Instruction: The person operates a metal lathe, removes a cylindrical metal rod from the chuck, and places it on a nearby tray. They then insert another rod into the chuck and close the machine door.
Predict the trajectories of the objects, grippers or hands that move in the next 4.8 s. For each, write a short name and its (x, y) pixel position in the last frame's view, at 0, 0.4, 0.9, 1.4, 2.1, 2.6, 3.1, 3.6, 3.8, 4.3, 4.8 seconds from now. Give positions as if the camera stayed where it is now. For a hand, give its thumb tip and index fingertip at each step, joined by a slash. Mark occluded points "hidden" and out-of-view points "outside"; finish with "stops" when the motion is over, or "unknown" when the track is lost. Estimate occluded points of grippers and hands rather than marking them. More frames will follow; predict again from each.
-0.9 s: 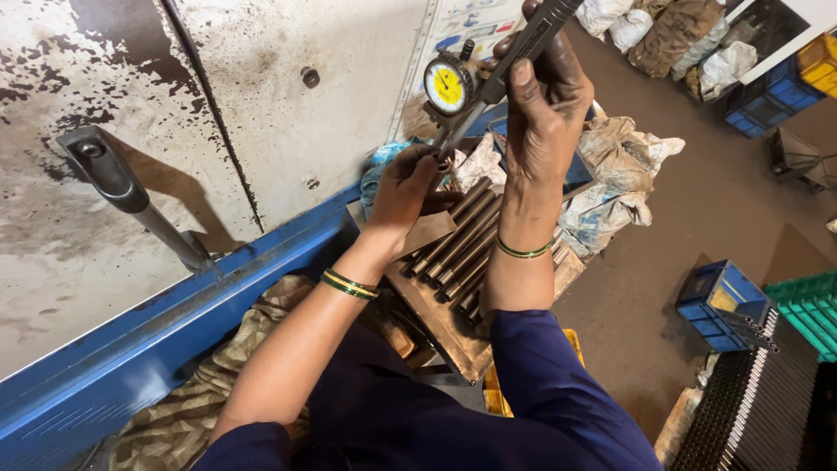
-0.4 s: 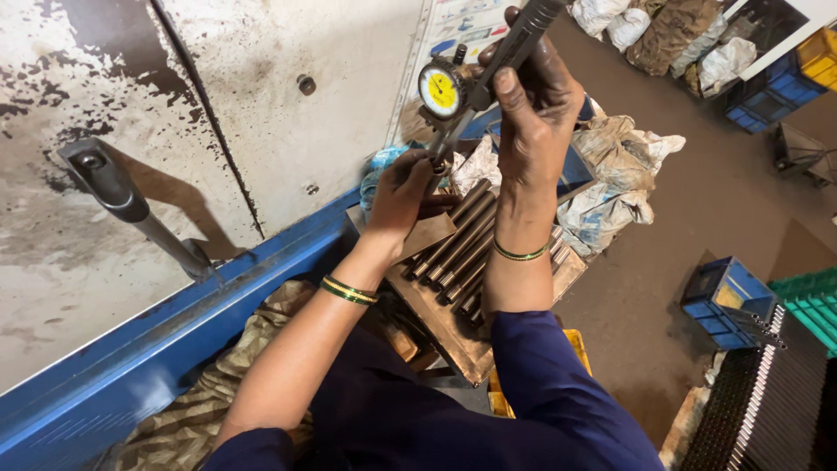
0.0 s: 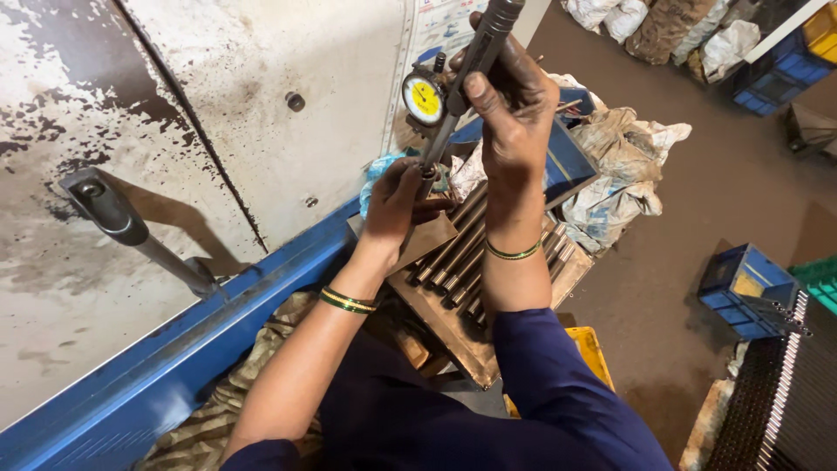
dial bore gauge with long dark handle: (471, 76) (468, 76) (466, 75) (467, 75) (472, 82) (498, 77) (557, 93) (513, 135) (492, 142) hidden hidden
left hand: (414, 168)/(427, 166) (415, 169)/(430, 166) (417, 168)/(432, 166) (417, 166)/(433, 164) (412, 167)/(432, 160) (406, 163)/(432, 155) (383, 177)/(401, 157) (277, 262)/(299, 252) (225, 322)/(242, 310) (176, 413)/(192, 397) (188, 399)/(203, 383)
right hand: (468, 81)/(483, 26) (464, 81)/(481, 26) (461, 84)/(476, 28) (459, 85)/(475, 29) (473, 81)/(495, 26) (511, 62)/(526, 25) (582, 76)/(600, 46) (520, 127)/(518, 115) (494, 142)/(487, 138) (462, 154)/(458, 154) (461, 160)/(459, 154)

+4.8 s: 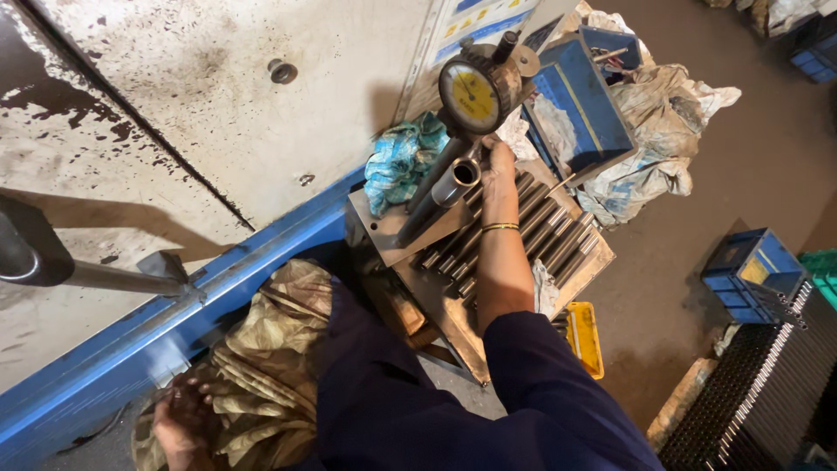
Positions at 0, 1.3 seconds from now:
right hand: (483, 132)/(482, 125) (512, 186)/(513, 178)

